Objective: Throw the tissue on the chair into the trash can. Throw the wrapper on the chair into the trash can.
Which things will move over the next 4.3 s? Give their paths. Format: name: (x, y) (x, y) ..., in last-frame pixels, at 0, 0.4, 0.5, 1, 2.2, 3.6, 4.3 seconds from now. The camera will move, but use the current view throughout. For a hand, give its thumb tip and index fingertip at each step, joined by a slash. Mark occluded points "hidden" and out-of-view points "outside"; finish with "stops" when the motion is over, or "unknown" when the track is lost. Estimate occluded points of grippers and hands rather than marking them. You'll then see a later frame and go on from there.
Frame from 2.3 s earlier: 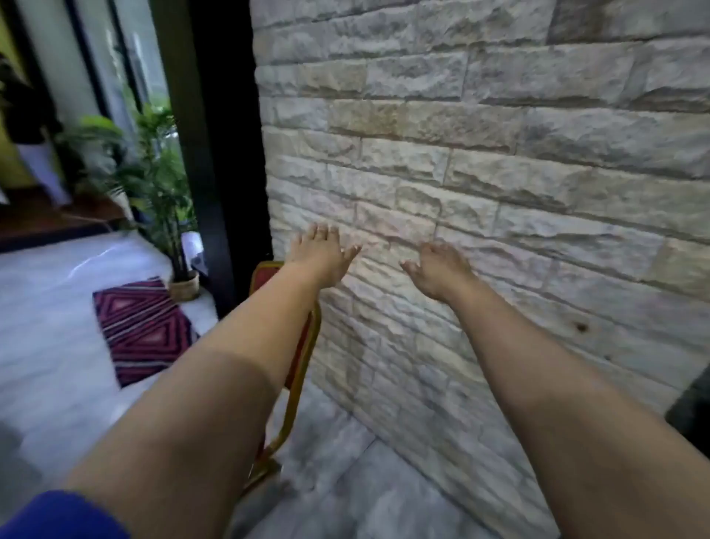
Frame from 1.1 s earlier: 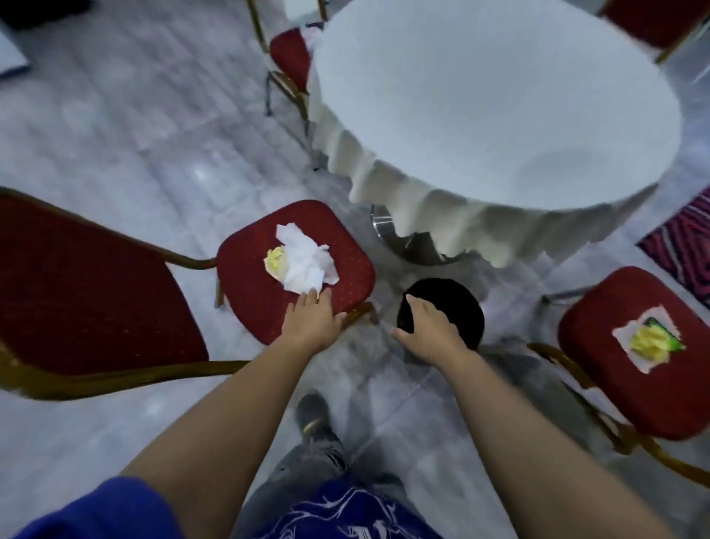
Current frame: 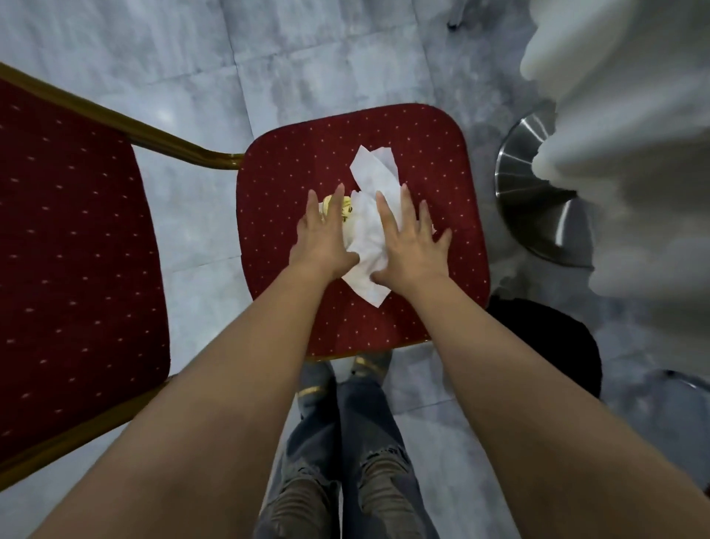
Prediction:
white tissue with yellow scrap: (366, 222) (370, 227) (374, 236) (459, 297) (498, 358) stops
green and yellow wrappers with tissue: outside outside outside outside outside outside (705, 494)
left hand: (355, 258)/(339, 187) (369, 246)/(355, 204) (378, 244)/(362, 215) (495, 346)/(467, 274) (587, 411)/(567, 384) outside outside
right hand: (372, 270)/(383, 191) (377, 261)/(375, 236) (382, 264)/(378, 244) (487, 348)/(492, 321) (609, 448)/(618, 427) outside outside

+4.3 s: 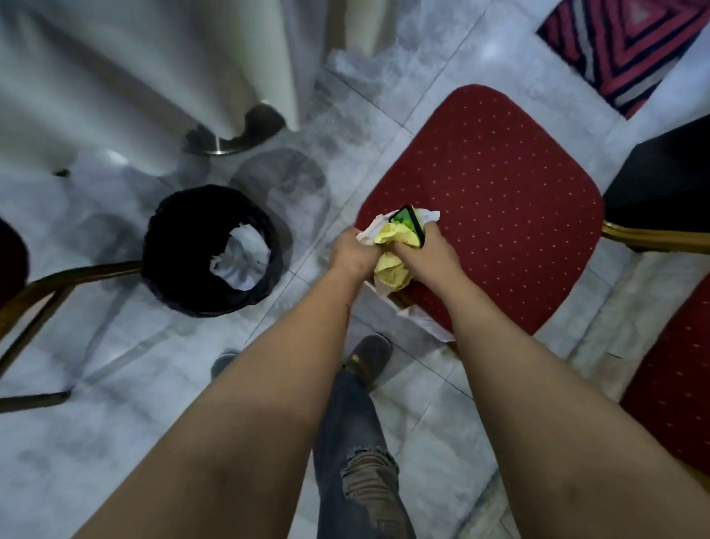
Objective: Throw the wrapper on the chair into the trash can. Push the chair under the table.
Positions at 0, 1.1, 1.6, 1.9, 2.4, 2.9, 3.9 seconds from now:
green and yellow wrappers with tissue: (397, 239) (243, 246) stops
left hand: (392, 239)/(377, 245) (162, 261)/(155, 254) outside outside unknown
right hand: (393, 242)/(412, 230) (203, 273)/(232, 254) outside/(37, 320) outside unknown

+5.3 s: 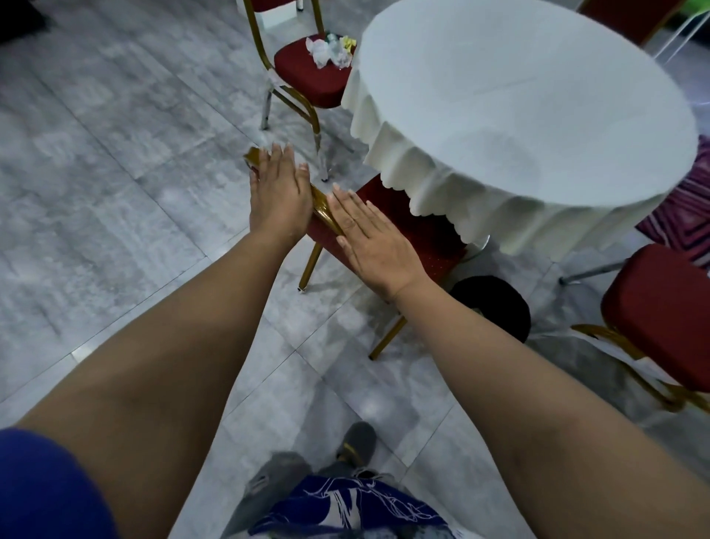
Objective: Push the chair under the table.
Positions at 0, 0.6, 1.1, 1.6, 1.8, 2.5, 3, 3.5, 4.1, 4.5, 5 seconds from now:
red padded chair with gold frame: (666, 322) (666, 322) (666, 322) (666, 322) (666, 322) (666, 322) (666, 322) outside outside outside (676, 253)
left hand: (301, 161)/(285, 144) (329, 128)/(315, 114) (354, 143)/(341, 115) (599, 282)/(589, 252) (703, 349)/(686, 316) outside outside outside outside outside outside
right hand: (344, 233)/(338, 194) (368, 197)/(368, 163) (429, 221)/(442, 187) (651, 347)/(677, 331) outside outside outside outside outside outside outside

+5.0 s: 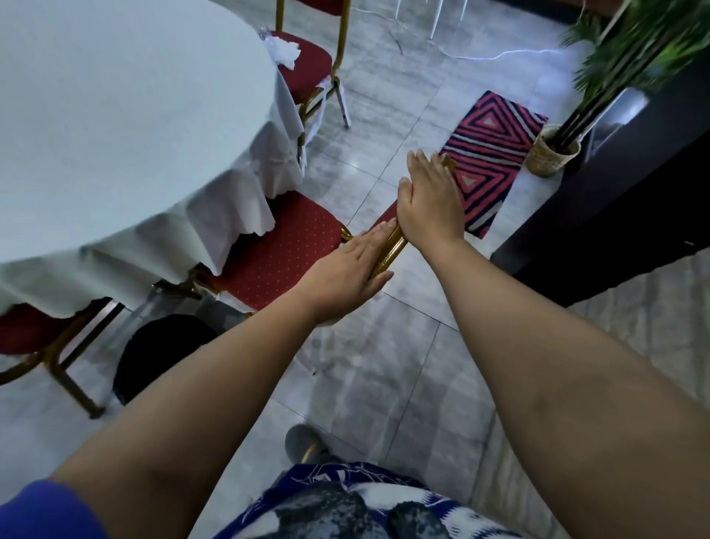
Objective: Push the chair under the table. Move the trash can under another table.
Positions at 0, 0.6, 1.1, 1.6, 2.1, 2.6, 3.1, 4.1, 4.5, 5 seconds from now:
red padded chair with gold frame: (327, 250) (320, 237) (316, 223) (313, 223) (335, 220) stops
black lined trash can: (166, 358) (166, 358) (166, 358) (166, 358) (166, 358) (166, 358) (166, 362) (164, 381) (268, 377) (438, 300)
left hand: (393, 268)/(392, 218) (370, 219)/(364, 174) (378, 176)/(368, 136) (366, 178)/(351, 147) (164, 310)/(143, 303) (88, 418)/(76, 429) (123, 388)/(117, 406) (29, 396)/(69, 394) (156, 335)/(192, 352) (396, 240)/(397, 267)
right hand: (409, 177)/(416, 153) (373, 133)/(382, 113) (371, 101)/(373, 85) (359, 109)/(363, 98) (212, 266)/(216, 246) (161, 377)/(175, 356) (194, 352)/(207, 329) (206, 368)/(241, 353) (322, 366)/(354, 364) (494, 296)/(521, 303)

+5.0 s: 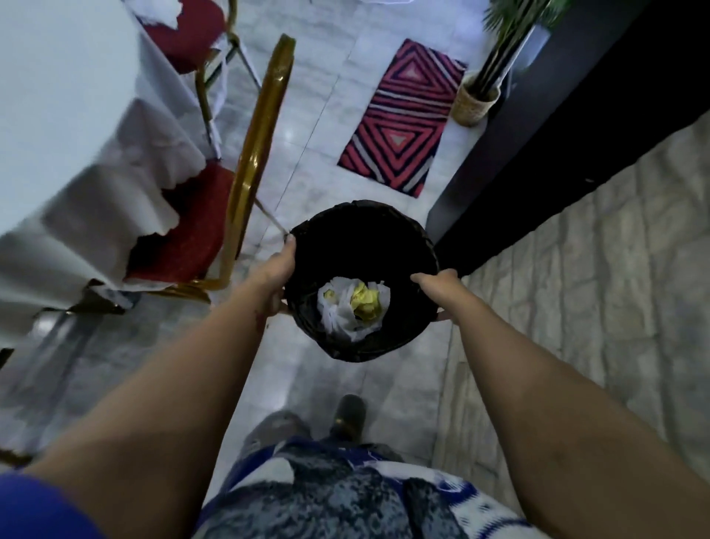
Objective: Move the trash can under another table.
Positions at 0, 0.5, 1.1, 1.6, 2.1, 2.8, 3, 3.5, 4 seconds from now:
black lined trash can: (361, 280) (397, 158) (379, 29) outside outside outside outside outside outside
left hand: (297, 226)/(309, 254) (343, 93)/(349, 144) outside/(339, 18) outside outside outside outside outside outside
right hand: (413, 268)/(442, 268) (441, 143)/(460, 156) (417, 10)/(423, 25) outside outside outside outside outside outside

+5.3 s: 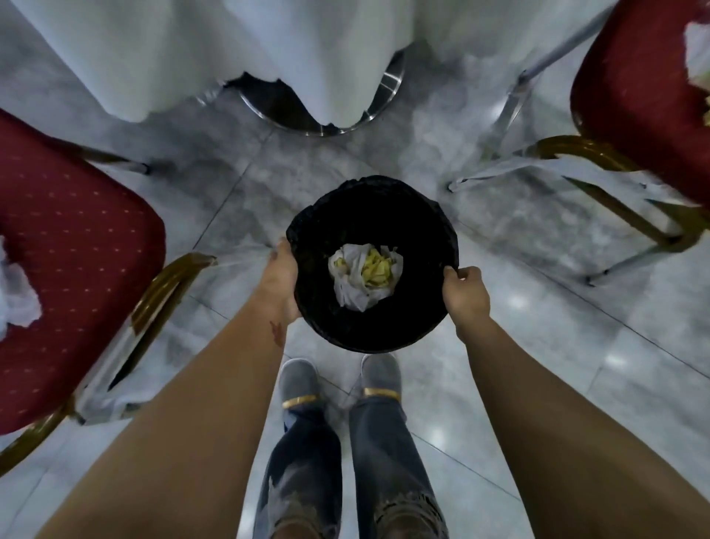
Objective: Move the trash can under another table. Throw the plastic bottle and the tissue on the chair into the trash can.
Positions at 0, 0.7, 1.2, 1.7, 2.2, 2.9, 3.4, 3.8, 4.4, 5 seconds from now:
clear plastic bottle with white tissue: (13, 295) (13, 295) (13, 295) (13, 295) outside outside (149, 256) (350, 258) (377, 266) (411, 236)
left hand: (291, 234)/(312, 252) (302, 246)/(314, 257) (206, 272)/(197, 270) outside outside outside (18, 217)/(155, 245) (304, 227)/(315, 243) (345, 241)/(345, 259) (544, 135)/(487, 123)
right hand: (451, 268)/(454, 277) (428, 266)/(440, 254) (352, 291)/(373, 255) outside/(10, 239) outside outside (132, 267)/(153, 248) (348, 260)/(358, 249) (398, 263)/(411, 245) (624, 155)/(668, 121)

